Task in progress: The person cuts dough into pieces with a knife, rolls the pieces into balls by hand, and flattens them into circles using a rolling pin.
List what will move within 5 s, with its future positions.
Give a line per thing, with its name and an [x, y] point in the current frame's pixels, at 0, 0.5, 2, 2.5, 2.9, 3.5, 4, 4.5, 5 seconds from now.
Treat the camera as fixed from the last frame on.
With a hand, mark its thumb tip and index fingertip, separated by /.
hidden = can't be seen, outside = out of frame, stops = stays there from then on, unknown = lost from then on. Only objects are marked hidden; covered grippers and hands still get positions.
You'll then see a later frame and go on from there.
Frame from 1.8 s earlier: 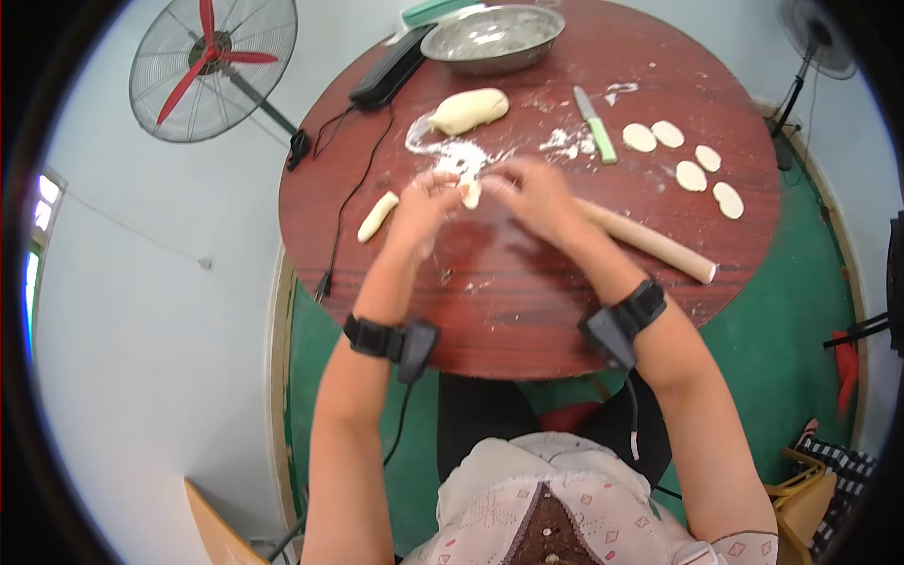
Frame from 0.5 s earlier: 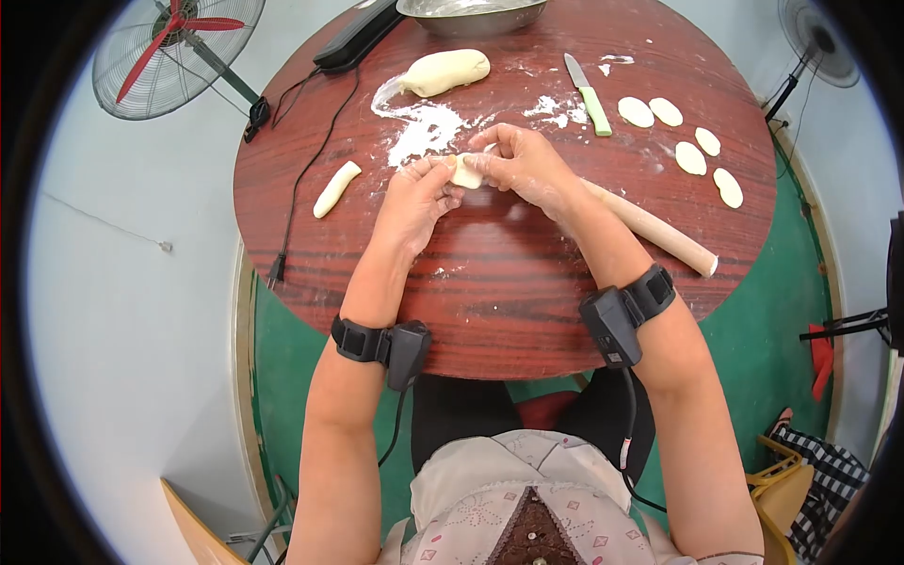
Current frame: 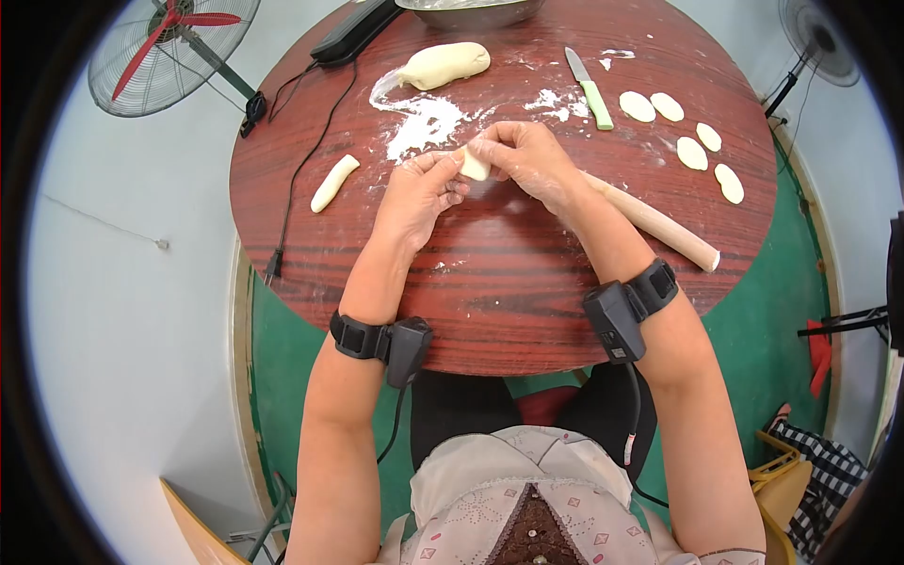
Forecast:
small dough piece: [475, 164] [475, 160] [471, 178] [472, 173] [478, 164] [470, 162] [475, 170] [485, 206] [470, 239]
left hand: [458, 152]/[465, 158] [454, 152]/[466, 158] [463, 172]/[468, 162] [459, 159]/[466, 161] [465, 162]/[471, 164] [456, 154]/[462, 152] [467, 172]/[472, 168] [482, 209]/[473, 187] [492, 290]/[480, 250]
right hand: [468, 143]/[470, 154] [464, 156]/[470, 163] [490, 137]/[494, 132] [465, 168]/[475, 165] [470, 152]/[475, 160] [463, 184]/[460, 149] [476, 187]/[464, 150] [507, 179]/[498, 142] [594, 211]/[596, 172]

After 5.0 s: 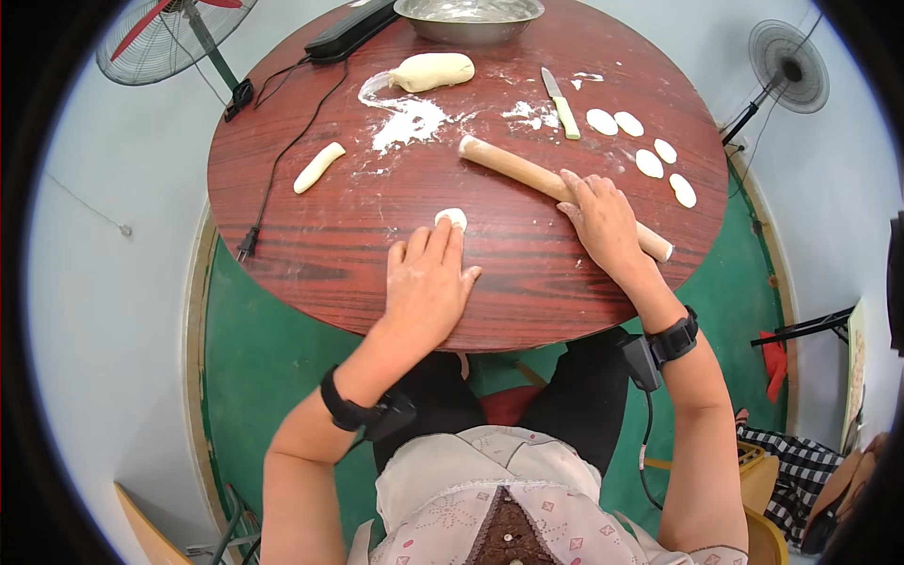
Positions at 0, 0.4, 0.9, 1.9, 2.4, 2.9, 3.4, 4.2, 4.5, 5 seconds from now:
small dough piece: [451, 222] [452, 234] [450, 228] [492, 235] [494, 239] [490, 249] [488, 246] [487, 254] [489, 245] [488, 245]
wooden rolling pin: [565, 192] [497, 227] [498, 213] [536, 233] [537, 230] [523, 254] [529, 235] [510, 240] [518, 213] [572, 215]
left hand: [469, 270]/[459, 232] [465, 273]/[444, 238] [467, 271]/[442, 233] [504, 286]/[491, 247] [515, 284]/[499, 237] [501, 305]/[489, 266] [507, 307]/[490, 262] [498, 300]/[478, 259] [503, 293]/[486, 249] [479, 244]/[469, 222]
right hand: [561, 206]/[566, 171] [502, 235]/[498, 198] [500, 224]/[500, 177] [530, 236]/[530, 193] [532, 247]/[536, 215] [519, 262]/[521, 227] [519, 241]/[533, 190] [510, 250]/[504, 211] [516, 227]/[514, 187] [570, 225]/[570, 193]

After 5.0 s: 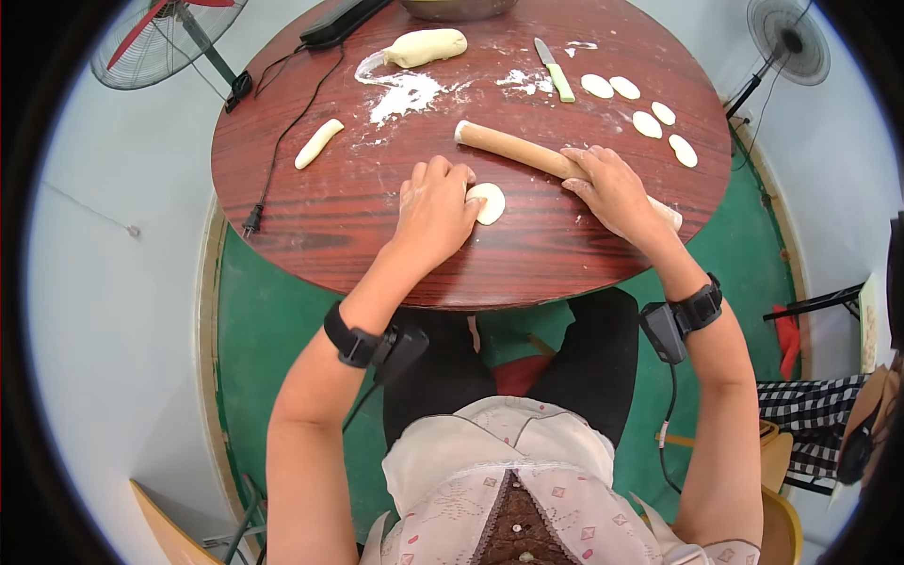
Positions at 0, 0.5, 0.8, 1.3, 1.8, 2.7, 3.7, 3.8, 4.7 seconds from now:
small dough piece: [486, 203] [486, 204] [490, 205] [446, 141] [461, 94] [443, 125] [483, 81] [484, 81] [475, 94]
wooden rolling pin: [568, 169] [585, 171] [586, 171] [607, 161] [613, 160] stops
left hand: [477, 203]/[466, 182] [483, 192]/[475, 187] [489, 199]/[477, 191] [451, 128]/[444, 128] [467, 104]/[456, 84] [443, 117]/[436, 112] [492, 111]/[478, 80] [493, 121]/[477, 91] [461, 102]/[460, 94]
right hand: [568, 182]/[566, 151] [580, 183]/[581, 152] [581, 182]/[582, 151] [597, 170]/[604, 144] [603, 168]/[615, 143] stops

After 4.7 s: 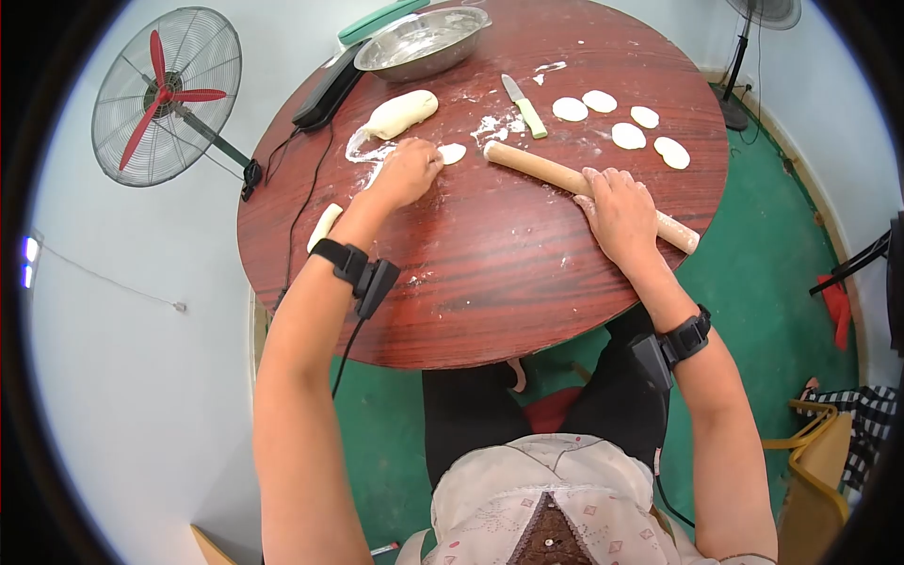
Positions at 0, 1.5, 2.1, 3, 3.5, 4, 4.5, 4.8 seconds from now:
small dough piece: [451, 154] [459, 243] [442, 246] [445, 242] [452, 247] [458, 237] [472, 250] [473, 252]
wooden rolling pin: [593, 189] [503, 244] [519, 213] [506, 215] [497, 230] [506, 210] [520, 239] [520, 238]
left hand: [438, 166]/[438, 156] [479, 292]/[456, 258] [464, 282]/[434, 248] [477, 292]/[449, 252] [490, 304]/[464, 261] [487, 288]/[463, 247] [503, 308]/[475, 265] [509, 292]/[481, 252]
right hand: [581, 198]/[588, 172] [499, 251]/[499, 222] [518, 230]/[505, 194] [492, 228]/[494, 199] [483, 237]/[472, 201] [498, 226]/[500, 198] [507, 248]/[504, 206] [512, 252]/[512, 216]

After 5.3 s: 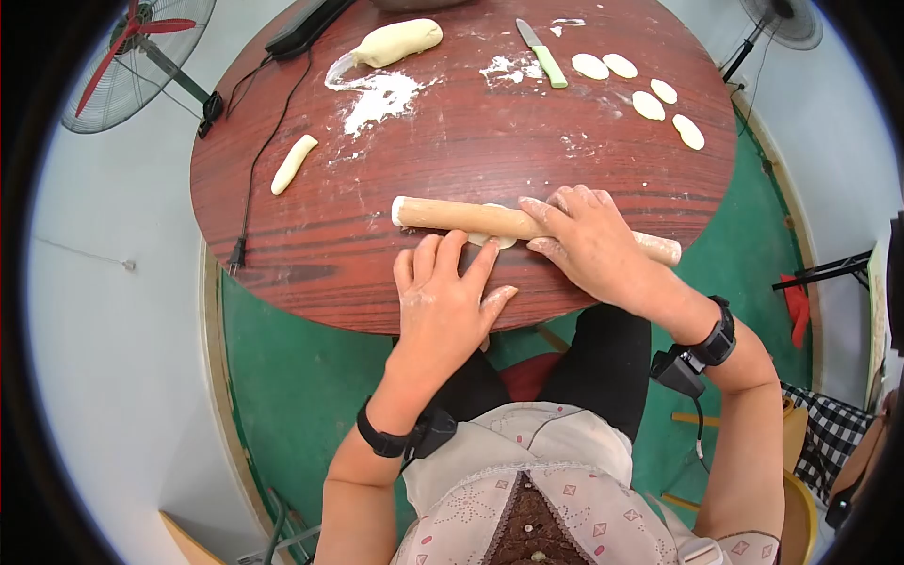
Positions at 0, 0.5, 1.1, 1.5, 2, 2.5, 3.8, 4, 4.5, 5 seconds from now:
small dough piece: [493, 227] [492, 227] [478, 220] [473, 214] [474, 212] [474, 209] [494, 221] [498, 241] stops
wooden rolling pin: [537, 227] [537, 230] [518, 210] [522, 214] [540, 181] [554, 167] [538, 172] [552, 203] [529, 226] [542, 203]
left hand: [506, 292]/[491, 246] [507, 290]/[485, 241] [512, 298]/[489, 248] [507, 279]/[474, 228] [548, 279]/[506, 222] [531, 267]/[498, 212] [557, 292]/[515, 234] [538, 324]/[507, 260] [531, 327]/[503, 271] [522, 316]/[483, 255]
right hand: [534, 239]/[528, 196] [534, 249]/[532, 204] [509, 217]/[499, 182] [521, 234]/[521, 197] [542, 198]/[545, 167] [558, 187]/[556, 153] [551, 193]/[541, 156] [572, 221]/[558, 183] [537, 240]/[520, 198] [537, 222]/[529, 181]

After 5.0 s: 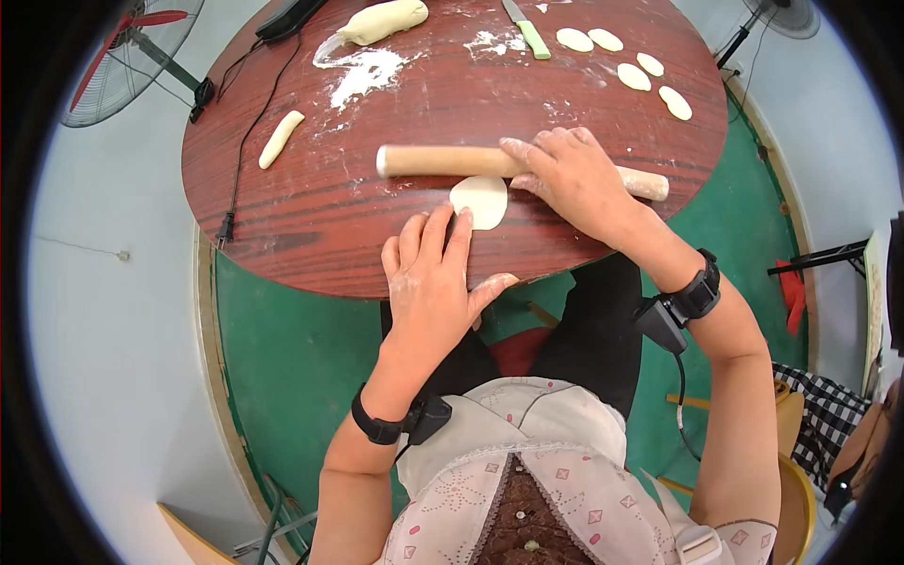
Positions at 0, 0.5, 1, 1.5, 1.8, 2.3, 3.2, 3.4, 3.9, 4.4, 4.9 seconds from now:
small dough piece: [479, 202] [480, 203] [480, 203] [482, 201] [475, 201] [510, 109] [590, 72] stops
wooden rolling pin: [523, 164] [530, 180] [536, 170] [572, 113] [580, 117] [585, 120] [578, 112] [572, 109] [568, 109] [571, 96] [509, 43]
thin dough strip: [280, 138] [280, 138] [280, 138] [280, 138] [280, 138] [280, 138] [280, 138] [280, 138] [275, 141] [349, 142] [377, 155]
left hand: [504, 278]/[463, 214] [479, 267]/[443, 221] [419, 231]/[397, 199] [468, 193]/[454, 182] [458, 194]/[450, 176] [513, 92]/[502, 94] [378, 45]/[370, 47] [327, 79]/[324, 73] [301, 123]/[286, 121] [359, 123]/[355, 117] [392, 154]/[380, 131]
right hand: [518, 183]/[509, 143] [520, 186]/[524, 146] [529, 176]/[534, 127] [558, 121]/[571, 102] [562, 125]/[576, 111] [578, 123]/[578, 114] [564, 122]/[576, 105] [560, 122]/[572, 98] [561, 122]/[571, 94] [558, 106]/[572, 84] [500, 26]/[506, 29]

